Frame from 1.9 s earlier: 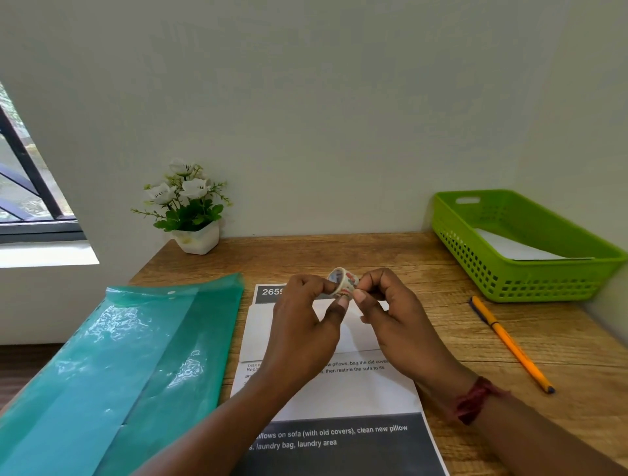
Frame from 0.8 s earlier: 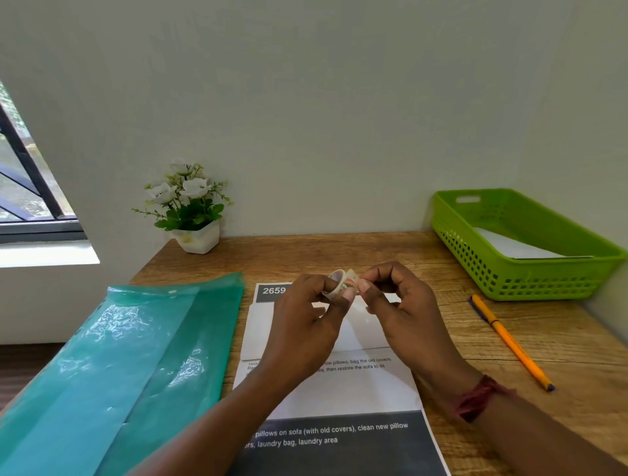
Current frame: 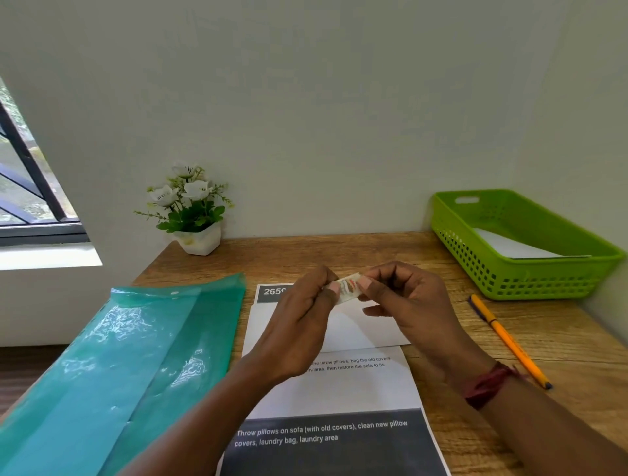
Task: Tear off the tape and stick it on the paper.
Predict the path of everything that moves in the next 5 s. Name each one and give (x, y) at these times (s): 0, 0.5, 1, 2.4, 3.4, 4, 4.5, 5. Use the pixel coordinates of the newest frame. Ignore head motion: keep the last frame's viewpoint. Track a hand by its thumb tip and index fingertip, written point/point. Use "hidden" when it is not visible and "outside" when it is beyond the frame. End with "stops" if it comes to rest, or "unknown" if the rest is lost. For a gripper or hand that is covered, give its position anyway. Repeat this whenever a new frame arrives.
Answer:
small roll of patterned tape: (339, 289) (339, 291) (334, 290) (320, 265) (246, 259) stops
piece of patterned tape: (352, 286) (352, 291) (349, 287) (378, 271) (412, 272) (422, 298) (415, 297) (414, 296)
left hand: (337, 282)/(341, 302) (341, 284)/(341, 301) (330, 276)/(331, 298) (308, 266)/(317, 273) (237, 259)/(239, 256) (409, 302)/(399, 282) (406, 309)/(401, 284) (406, 310)/(401, 286)
right hand: (361, 281)/(361, 280) (361, 281)/(361, 280) (363, 278)/(362, 275) (385, 261)/(385, 253) (412, 264)/(405, 249) (415, 286)/(405, 263) (409, 290)/(401, 266) (414, 291)/(394, 267)

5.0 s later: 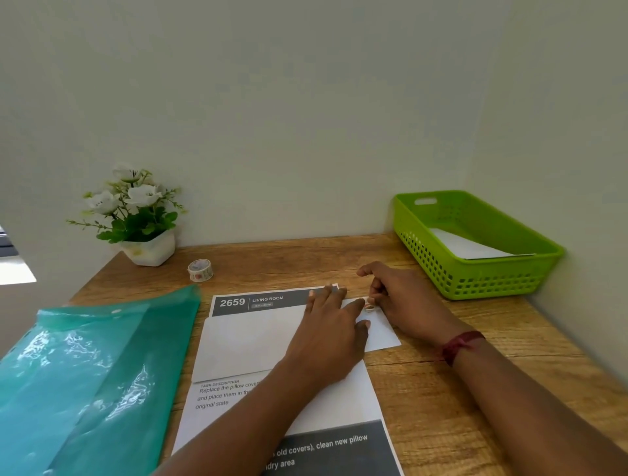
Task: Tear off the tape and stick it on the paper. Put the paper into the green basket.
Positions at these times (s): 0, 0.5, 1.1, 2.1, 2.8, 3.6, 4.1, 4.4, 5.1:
piece of patterned tape: (369, 304) (371, 305) (372, 307) (375, 336) (375, 336) (335, 234) (463, 106) (490, 122) hidden
white envelope: (289, 339) (289, 339) (291, 334) (301, 324) (302, 322) (312, 300) (415, 229) (476, 202) (481, 231)
left hand: (367, 315)/(363, 290) (366, 318)/(361, 290) (365, 315)/(370, 302) (249, 306)/(248, 285) (264, 313)/(249, 298) (266, 275)/(272, 296) (400, 248)/(395, 247) (549, 268)/(478, 217) (534, 248)/(484, 235)
right hand: (375, 295)/(356, 271) (372, 295)/(359, 292) (390, 312)/(368, 308) (267, 362)/(259, 322) (276, 361)/(287, 351) (340, 308)/(342, 324) (453, 243)/(454, 284) (514, 208)/(520, 239) (513, 225)/(528, 234)

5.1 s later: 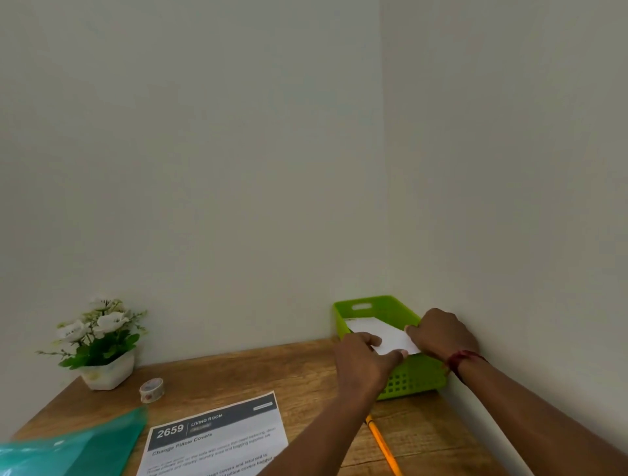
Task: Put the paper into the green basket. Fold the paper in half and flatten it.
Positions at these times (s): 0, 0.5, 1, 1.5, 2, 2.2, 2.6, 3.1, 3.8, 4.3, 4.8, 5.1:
white envelope: (382, 336) (384, 348) stops
printed paper sheet: (214, 444) (214, 444) (214, 444) outside outside outside outside outside outside outside outside outside
left hand: (410, 349)/(382, 339) (390, 345)/(369, 331) (291, 393)/(290, 371) (204, 437)/(195, 398) (199, 448)/(191, 393) (193, 440)/(190, 386) (172, 425)/(179, 416) (181, 451)/(196, 430) (215, 474)/(221, 423) (205, 459)/(197, 417) (206, 460)/(198, 421) (205, 461)/(199, 407)
right hand: (408, 328)/(422, 335) (406, 314)/(416, 344) (297, 379)/(297, 374) (252, 419)/(246, 392) (243, 438)/(247, 384) (246, 434)/(252, 376) (269, 405)/(260, 391) (254, 431)/(246, 419) (199, 471)/(223, 420) (247, 446)/(253, 413) (252, 442)/(250, 401) (249, 446)/(250, 389)

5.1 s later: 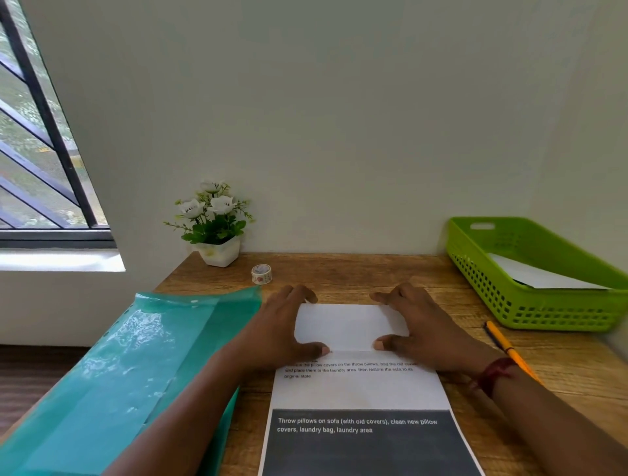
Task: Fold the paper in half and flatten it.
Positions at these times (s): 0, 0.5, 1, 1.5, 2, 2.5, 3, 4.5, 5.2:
printed paper sheet: (358, 385) (362, 365) (357, 368) (350, 367) (349, 367) (351, 365) (351, 363) (351, 365) (351, 353)
left hand: (331, 346)/(319, 298) (315, 310)/(318, 303) (323, 344)/(330, 318) (343, 357)/(342, 316) (342, 357)/(335, 315) (332, 346)/(314, 307) (326, 339)/(316, 297) (329, 342)/(315, 305) (327, 326)/(320, 294)
right hand: (374, 343)/(368, 291) (382, 314)/(380, 308) (369, 342)/(357, 316) (341, 363)/(343, 316) (342, 359)/(344, 316) (370, 353)/(368, 310) (370, 345)/(368, 312) (369, 344)/(364, 309) (369, 335)/(368, 283)

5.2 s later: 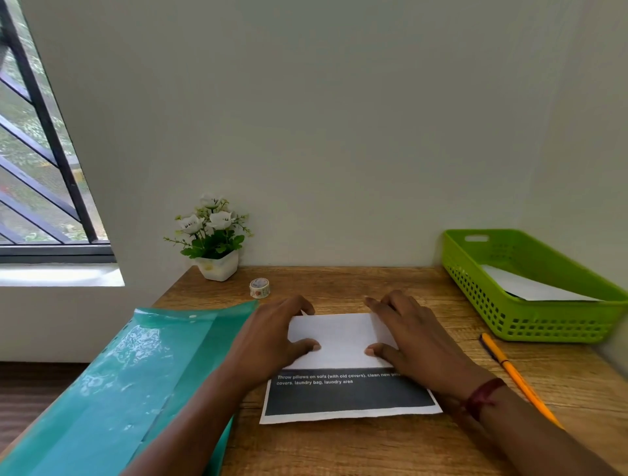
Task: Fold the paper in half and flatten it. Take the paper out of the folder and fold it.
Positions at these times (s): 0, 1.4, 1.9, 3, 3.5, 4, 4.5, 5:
printed paper sheet: (346, 367) (345, 353) (346, 346) (351, 352) stops
white envelope with yellow flap strip: (118, 395) (118, 395) (118, 395) (118, 395) (118, 395) (128, 388) (130, 367) (126, 289)
teal plastic folder: (142, 395) (142, 395) (142, 395) (142, 395) (143, 400) (153, 388) (144, 401) (161, 394)
left hand: (323, 340)/(316, 308) (341, 376)/(337, 330) (342, 370)/(315, 326) (163, 338)/(148, 316) (113, 338)/(107, 351) (102, 333)/(90, 340) (135, 342)/(137, 317) (153, 354)/(159, 330)
right hand: (365, 349)/(363, 297) (335, 371)/(337, 328) (357, 361)/(366, 321) (189, 388)/(198, 352) (196, 307)/(205, 313) (179, 310)/(190, 310) (184, 295)/(184, 291) (206, 222)/(207, 219)

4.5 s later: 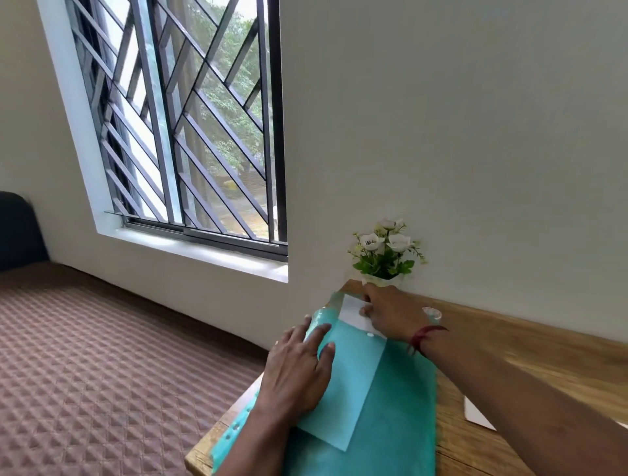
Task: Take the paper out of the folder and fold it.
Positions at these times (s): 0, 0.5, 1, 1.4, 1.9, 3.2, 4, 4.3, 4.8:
white envelope with yellow flap strip: (345, 365) (400, 298) (517, 288) outside outside outside (606, 387) outside (607, 373)
teal plastic folder: (351, 402) (358, 400) (362, 384) stops
left hand: (331, 340)/(329, 317) (342, 356)/(339, 334) (349, 349)/(346, 317) (529, 352)/(501, 285) (597, 435)/(580, 324) outside (587, 447)/(615, 340) (583, 409)/(618, 324) (494, 396)/(525, 323)
right hand: (363, 307)/(366, 303) (417, 243)/(418, 241) (551, 251)/(556, 251) outside outside outside outside outside outside

